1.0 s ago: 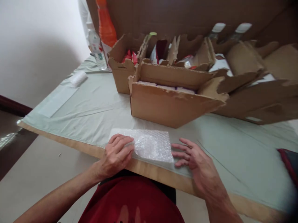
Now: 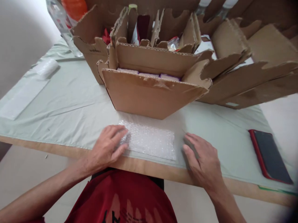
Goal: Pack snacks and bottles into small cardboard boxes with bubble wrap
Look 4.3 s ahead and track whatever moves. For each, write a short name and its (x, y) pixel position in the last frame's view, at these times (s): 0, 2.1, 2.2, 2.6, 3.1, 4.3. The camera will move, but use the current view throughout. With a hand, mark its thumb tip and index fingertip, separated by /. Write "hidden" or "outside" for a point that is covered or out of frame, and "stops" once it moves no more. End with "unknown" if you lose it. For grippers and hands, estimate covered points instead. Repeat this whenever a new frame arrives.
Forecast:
cardboard box with white and purple packs: (150, 85) (150, 85) (150, 85) (150, 88) (103, 112) (34, 52)
short bubble wrap strip: (147, 140) (153, 76) (154, 74) (150, 74) (107, 101) (43, 45)
left hand: (125, 142)/(129, 131) (139, 62)/(132, 66) (137, 53)/(132, 58) (122, 94)/(114, 74) (87, 128)/(73, 108) (69, 94)/(39, 75)
right hand: (186, 145)/(182, 135) (179, 71)/(176, 81) (182, 65)/(176, 78) (178, 102)/(189, 79) (149, 124)/(170, 89) (97, 95)/(94, 85)

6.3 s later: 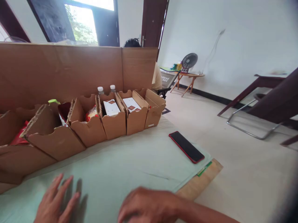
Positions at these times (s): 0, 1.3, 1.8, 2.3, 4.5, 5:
wide bubble wrap sheet: hidden hidden hidden hidden (121, 178) (93, 191)
left hand: (78, 194)/(79, 177) (90, 192)/(89, 177) (90, 191)/(90, 176) (89, 191)/(88, 177) (101, 211)/(87, 177) (57, 188)/(47, 173)
right hand: (136, 199)/(131, 202) (153, 108)/(153, 110) (147, 109)/(148, 106) unknown

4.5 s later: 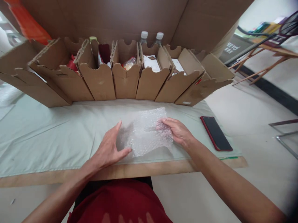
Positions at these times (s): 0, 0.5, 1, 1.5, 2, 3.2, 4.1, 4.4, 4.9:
wide bubble wrap sheet: (147, 132) (123, 131) stops
long bubble wrap strip: hidden hidden hidden hidden (151, 96) (146, 101) (122, 134) stops
left hand: (127, 144)/(120, 120) (100, 118)/(92, 105) (129, 150)/(133, 132) (129, 151)/(133, 133) (128, 140)/(127, 118) (117, 149)/(119, 149) (124, 150)/(129, 136) (123, 148)/(127, 134) (123, 147)/(126, 132)
right hand: (159, 119)/(160, 121) (184, 91)/(181, 90) unknown

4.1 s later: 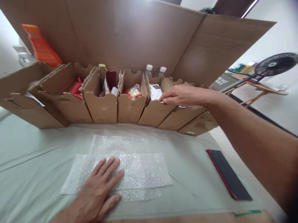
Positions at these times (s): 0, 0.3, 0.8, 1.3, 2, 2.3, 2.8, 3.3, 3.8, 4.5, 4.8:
long bubble wrap strip: hidden hidden (170, 90) (120, 167) (134, 175) (130, 151) (123, 172) stops
long bubble wrap strip: hidden hidden hidden hidden hidden hidden hidden hidden (132, 97) (123, 163) (130, 186)
left hand: (119, 196)/(126, 173) (118, 193)/(124, 171) (118, 192)/(124, 169) (107, 201)/(122, 160) (100, 221)/(126, 185) (94, 162)/(93, 158) (115, 168)/(119, 150) (123, 175)/(124, 154) (119, 168)/(121, 150) (115, 175)/(115, 163) (108, 207)/(120, 174)

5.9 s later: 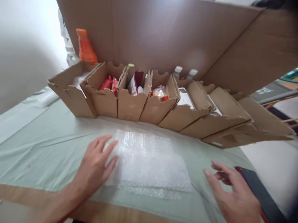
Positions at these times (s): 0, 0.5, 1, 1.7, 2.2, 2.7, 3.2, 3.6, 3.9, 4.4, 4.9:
narrow bubble wrap strip: hidden hidden hidden (124, 169) (155, 178) (188, 191) (143, 145) (144, 142) stops
left hand: (116, 156)/(120, 144) (138, 179)/(141, 168) (140, 189)/(142, 170) (139, 186)/(136, 162) (130, 201)/(130, 156) (127, 190)/(128, 198) (120, 141)/(119, 129) (138, 167)/(140, 151) (141, 168)/(142, 146) (144, 170)/(143, 150) (138, 161)/(137, 148)
right hand: (203, 167)/(207, 161) (142, 83)/(143, 82) (144, 77)/(146, 78) (148, 193)/(149, 188) (172, 177)/(171, 183) unknown

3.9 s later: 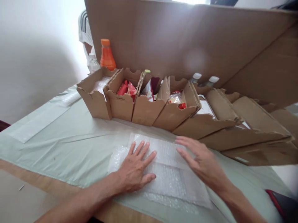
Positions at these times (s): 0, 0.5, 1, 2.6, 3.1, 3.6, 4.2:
long bubble wrap strip: hidden hidden (130, 85) hidden outside (175, 199) (164, 182)
left hand: (155, 177)/(156, 154) (158, 180)/(157, 158) (152, 169)/(151, 156) unknown
right hand: (177, 148)/(172, 143) (132, 95)/(128, 99) (140, 81)/(140, 84) (183, 213)/(177, 170) outside/(160, 194) (219, 209)/(218, 197) (197, 186)/(203, 169)

